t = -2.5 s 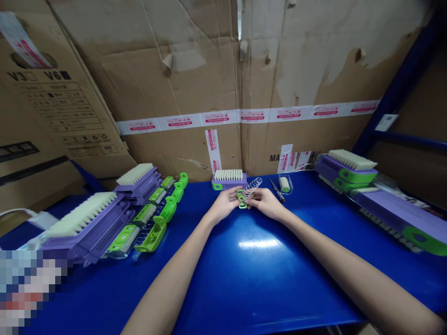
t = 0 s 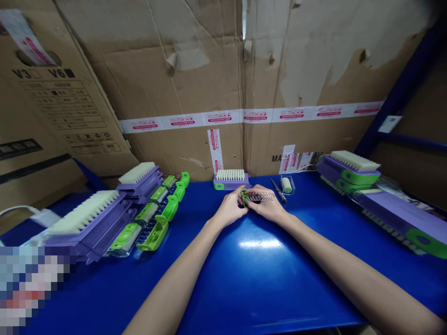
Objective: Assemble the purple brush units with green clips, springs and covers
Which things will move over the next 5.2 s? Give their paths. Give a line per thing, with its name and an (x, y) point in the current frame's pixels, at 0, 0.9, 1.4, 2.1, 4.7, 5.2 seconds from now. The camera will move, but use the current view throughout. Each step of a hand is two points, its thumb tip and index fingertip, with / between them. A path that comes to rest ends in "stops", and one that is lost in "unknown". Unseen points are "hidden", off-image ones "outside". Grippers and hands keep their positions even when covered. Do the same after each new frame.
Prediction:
metal coil spring: (261, 196) (262, 195) (266, 190) (266, 192) (261, 182) (261, 182)
left hand: (247, 208)/(247, 186) (243, 202)/(245, 183) (245, 201)/(247, 185) (246, 199)/(247, 189) unknown

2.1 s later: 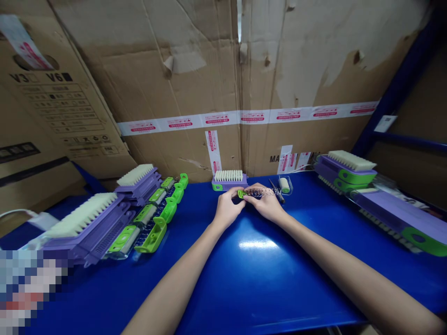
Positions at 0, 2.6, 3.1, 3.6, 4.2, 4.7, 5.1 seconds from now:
purple brush body: (229, 181) (229, 181) (229, 181) (229, 181) (231, 181) (224, 187) (223, 194)
green plastic clip: (241, 195) (246, 197) (245, 198) (245, 199) (252, 191) (256, 189) (259, 189)
metal coil spring: (263, 193) (259, 183) (259, 183) (257, 183) (264, 171) (263, 165) (252, 170)
right hand: (244, 195)/(243, 194) (245, 199)/(245, 196) (245, 199)/(245, 196) (244, 200)/(244, 195) (250, 188)/(254, 178) (253, 184)/(259, 178) (254, 185)/(260, 177)

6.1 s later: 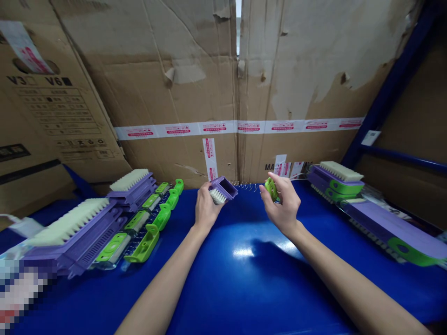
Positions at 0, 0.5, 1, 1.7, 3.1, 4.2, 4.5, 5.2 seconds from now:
purple brush body: (221, 192) (224, 194) (227, 195) (233, 191) (238, 192) (237, 192) (238, 192) (227, 191)
green plastic clip: (271, 190) (255, 197) (241, 192) (238, 199) (237, 196) (238, 195) (240, 195) (236, 196)
metal coil spring: (249, 186) (238, 191) (232, 186) hidden hidden hidden hidden hidden
left hand: (225, 200)/(212, 184) (228, 201)/(215, 184) (232, 203)/(221, 187) (229, 204)/(230, 187) (235, 201)/(235, 185) (234, 201)/(233, 186) (235, 202)/(235, 186) (229, 203)/(227, 195)
right hand: (262, 188)/(267, 174) (247, 199)/(249, 182) (239, 202)/(243, 178) (249, 203)/(239, 187) (246, 199)/(236, 189) (245, 200)/(238, 189) (245, 197)/(241, 184) (272, 183)/(270, 176)

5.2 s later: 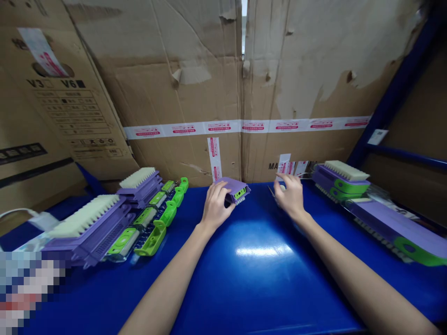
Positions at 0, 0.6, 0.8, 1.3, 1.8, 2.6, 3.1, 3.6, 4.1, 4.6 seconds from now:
purple brush body: (231, 189) (226, 191) (221, 192) (222, 193) (223, 194) (228, 196) (233, 197) stops
white sponge head with green base: (282, 191) (282, 191) (284, 186) (282, 190) (271, 193) (255, 197) (252, 197) (252, 197) (251, 193) (249, 196)
clear plastic cover: (286, 188) (286, 186) (286, 185) (276, 189) (288, 197) stops
left hand: (233, 201)/(231, 192) (236, 205)/(233, 195) (236, 206)/(229, 191) (232, 206)/(223, 186) (234, 207)/(225, 186) (236, 208)/(228, 185) (232, 206)/(232, 184) (233, 206)/(231, 184) stops
right hand: (276, 181)/(274, 174) (280, 191)/(282, 186) (282, 185)/(286, 180) (277, 178)/(274, 182) (284, 184)/(292, 181) (252, 193)/(256, 184) (250, 195)/(257, 184) (250, 196)/(253, 180) stops

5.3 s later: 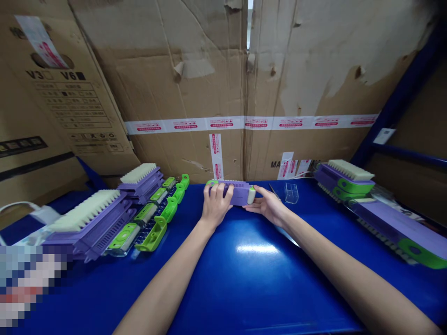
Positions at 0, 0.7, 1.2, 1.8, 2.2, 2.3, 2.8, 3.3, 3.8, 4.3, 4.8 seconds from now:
white sponge head with green base: (251, 195) (250, 196) (253, 197) (241, 186) (241, 186) (241, 186) (242, 186) (246, 189) (249, 195) stops
clear plastic cover: (291, 193) (291, 193) (291, 193) (290, 195) (289, 196) (288, 196) (282, 186) (257, 194) (252, 193) (250, 196) (250, 198)
left hand: (229, 202)/(232, 186) (229, 203)/(232, 187) (232, 206)/(235, 189) (223, 199)/(222, 181) (224, 199)/(222, 180) (224, 199)/(222, 180) (225, 199)/(222, 180) (227, 202)/(227, 182) (230, 205)/(231, 184) (229, 206)/(232, 187) (230, 207)/(233, 188)
right hand: (253, 187)/(247, 189) (252, 187)/(249, 188) (251, 188)/(251, 187) (286, 171)/(280, 176) (281, 185)/(296, 178) (280, 187)/(296, 182) (279, 184)/(292, 165) (257, 190)/(266, 170) (253, 192)/(261, 174) (252, 196)/(257, 176) (251, 197)/(254, 179)

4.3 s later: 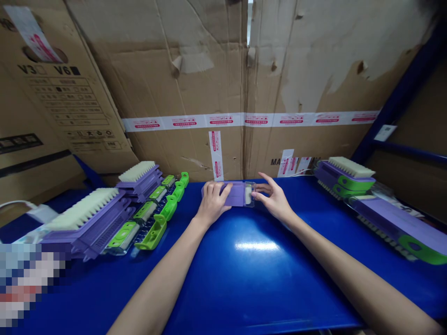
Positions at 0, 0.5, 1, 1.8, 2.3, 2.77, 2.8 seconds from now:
purple brush body: (233, 195) (233, 195) (236, 190) (251, 200) (250, 198) (239, 197) (238, 197)
white sponge head with green base: (248, 195) (249, 196) (254, 191) (253, 180) (244, 176) (229, 175) (227, 174)
clear plastic cover: (250, 194) (250, 195) (256, 191) (253, 179) (244, 174) (229, 174) (227, 173)
left hand: (228, 204)/(232, 185) (230, 205)/(233, 186) (238, 198)/(229, 180) (230, 193)/(224, 184) (242, 195)/(237, 188) (237, 187)/(237, 185) (234, 186)/(236, 185)
right hand: (252, 193)/(257, 173) (251, 194)/(254, 176) (257, 186)/(260, 178) (262, 181)/(272, 175) (253, 186)/(263, 176) (247, 196)/(250, 175) (247, 195)/(251, 174)

